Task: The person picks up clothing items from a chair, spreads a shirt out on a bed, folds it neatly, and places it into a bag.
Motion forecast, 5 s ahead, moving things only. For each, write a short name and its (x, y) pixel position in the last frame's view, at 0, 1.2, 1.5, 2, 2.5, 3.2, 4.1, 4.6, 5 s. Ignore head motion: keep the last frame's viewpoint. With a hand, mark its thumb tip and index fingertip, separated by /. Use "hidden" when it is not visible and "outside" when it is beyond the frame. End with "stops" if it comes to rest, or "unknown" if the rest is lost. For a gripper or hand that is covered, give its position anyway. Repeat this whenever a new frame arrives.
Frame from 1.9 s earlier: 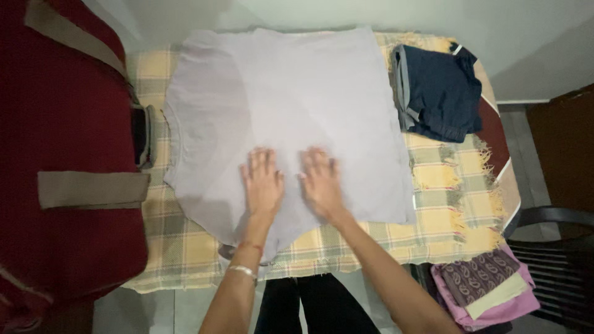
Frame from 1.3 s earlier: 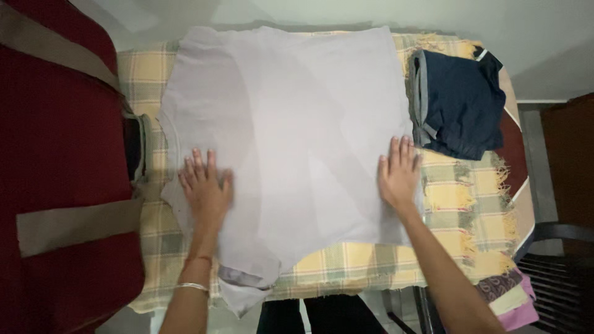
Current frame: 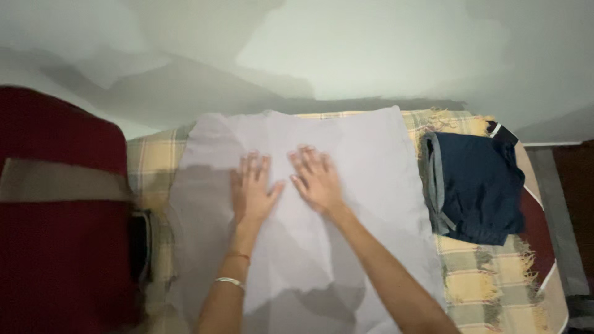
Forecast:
lavender T-shirt: (302, 232) (302, 232) (305, 222) (303, 242) (300, 244) (302, 249) (299, 267) (301, 268) (305, 263)
left hand: (280, 184)/(264, 158) (216, 139)/(196, 121) (225, 121)/(213, 125) (215, 196)/(213, 179) (229, 182)/(225, 171) (252, 228)/(259, 209) (250, 263)/(253, 254) (261, 264)/(258, 256) (209, 189)/(204, 180)
right hand: (293, 178)/(294, 152) (362, 139)/(371, 117) (370, 132)/(365, 121) (379, 162)/(376, 160) (380, 170)/(373, 164) (384, 168)/(376, 161) (402, 222)/(395, 213) (389, 232)/(392, 226) (385, 169)/(391, 165)

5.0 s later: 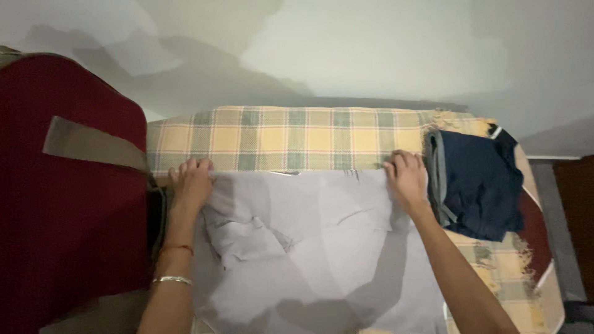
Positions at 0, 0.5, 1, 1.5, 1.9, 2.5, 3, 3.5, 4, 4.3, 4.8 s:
lavender T-shirt: (306, 250) (308, 227) (301, 224) stops
left hand: (214, 177)/(209, 168) (207, 153)/(203, 151) (291, 180)/(287, 159) (300, 186)/(284, 156) (290, 180)/(285, 154) (288, 172)/(282, 148) (207, 167)/(195, 143) (197, 159)/(175, 139) (204, 160)/(190, 140) stops
right hand: (386, 163)/(393, 159) (396, 139)/(401, 148) (292, 175)/(288, 152) (354, 162)/(366, 143) (311, 175)/(314, 150) (294, 171)/(297, 149) (267, 177)/(264, 152) (209, 168)/(199, 146) (213, 245)/(204, 229) (211, 189)/(205, 164) (205, 197)/(204, 170)

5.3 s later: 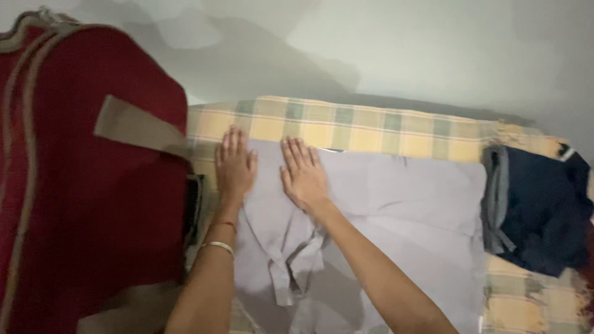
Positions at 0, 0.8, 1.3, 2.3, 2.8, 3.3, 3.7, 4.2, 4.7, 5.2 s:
lavender T-shirt: (357, 237) (357, 237) (357, 237) (357, 237) (357, 237) (351, 254) (351, 255) (354, 250) (350, 239) (340, 233)
left hand: (253, 152)/(241, 128) (324, 182)/(314, 152) (327, 182)/(313, 154) (264, 161)/(249, 136) (273, 165)/(262, 140) (259, 235)/(275, 226) (269, 217)/(269, 214) (273, 188)/(272, 186) (267, 154)/(263, 154) (288, 165)/(291, 160)
right hand: (282, 169)/(285, 141) (326, 180)/(330, 155) (437, 173)/(457, 156) (332, 180)/(338, 150) (370, 195)/(382, 170) (323, 280)/(307, 259) (341, 224)/(344, 216) (335, 222)/(325, 201) (365, 202)/(375, 173) (347, 194)/(344, 163)

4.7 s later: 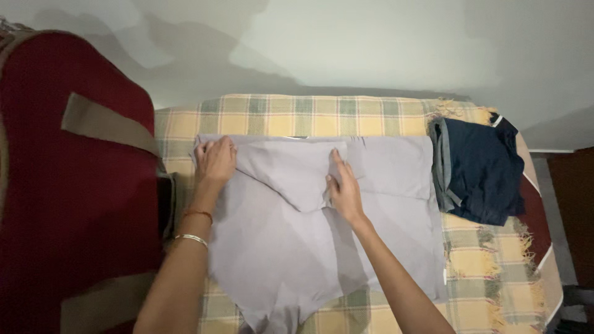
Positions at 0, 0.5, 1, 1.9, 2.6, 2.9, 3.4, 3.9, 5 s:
left hand: (235, 148)/(231, 148) (256, 154)/(258, 151) (293, 174)/(278, 146) (318, 171)/(306, 143) (274, 165)/(264, 145) (301, 215)/(286, 189) (289, 231)/(273, 206) (254, 250)/(230, 229) (246, 223)/(243, 213)
right hand: (330, 179)/(335, 151) (313, 173)/(306, 145) (332, 161)/(349, 139) (342, 152)/(349, 130) (348, 167)/(362, 148) (325, 221)/(335, 196) (337, 236)/(350, 212) (374, 261)/(389, 233) (429, 227)/(420, 215)

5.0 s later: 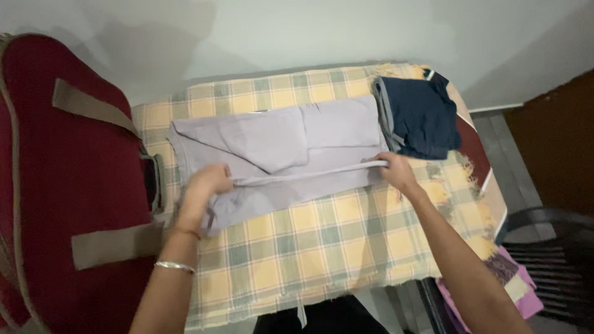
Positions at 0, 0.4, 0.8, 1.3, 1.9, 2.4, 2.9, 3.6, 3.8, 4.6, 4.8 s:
lavender T-shirt: (283, 160) (279, 150) (275, 144) (276, 140) (271, 134) (271, 134) (271, 134) (271, 134) (271, 134) (272, 139) (269, 139)
left hand: (228, 185)/(225, 179) (218, 150)/(225, 140) (214, 150)/(194, 150) (196, 180)/(190, 181) (245, 179)/(242, 157) (219, 176)/(212, 156) (218, 175)/(211, 154) (251, 168)/(221, 154) (248, 167)/(220, 154) (273, 130)/(269, 114) (269, 116)/(265, 114)
right hand: (383, 168)/(375, 159) (375, 143)/(374, 141) (364, 137)/(374, 140) (378, 142)/(383, 148) (270, 170)/(259, 150) (218, 180)/(215, 157) (330, 158)/(333, 135) (286, 170)/(282, 148) (339, 147)/(344, 126) (351, 102)/(352, 96) (351, 99)/(353, 99)

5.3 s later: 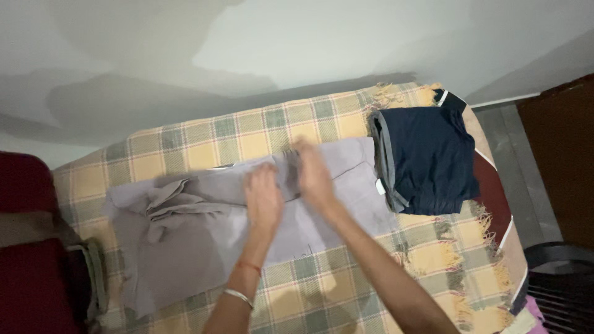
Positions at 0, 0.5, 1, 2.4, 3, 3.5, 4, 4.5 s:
folded navy shorts with grey trim: (426, 159) (426, 159) (426, 159) (426, 159) (426, 159) (426, 159) (426, 159) (403, 163)
left hand: (271, 182)/(272, 170) (284, 189)/(278, 168) (232, 251)/(227, 220) (155, 276)/(150, 249) (202, 250)/(182, 227) (203, 247)/(178, 226) (232, 243)/(209, 225) (372, 160)/(351, 147)
right hand: (304, 163)/(297, 146) (339, 158)/(349, 141) (311, 196)/(318, 168) (191, 284)/(190, 269) (302, 226)/(302, 197) (297, 213)/(305, 184) (402, 182)/(405, 176) (410, 153)/(434, 142)

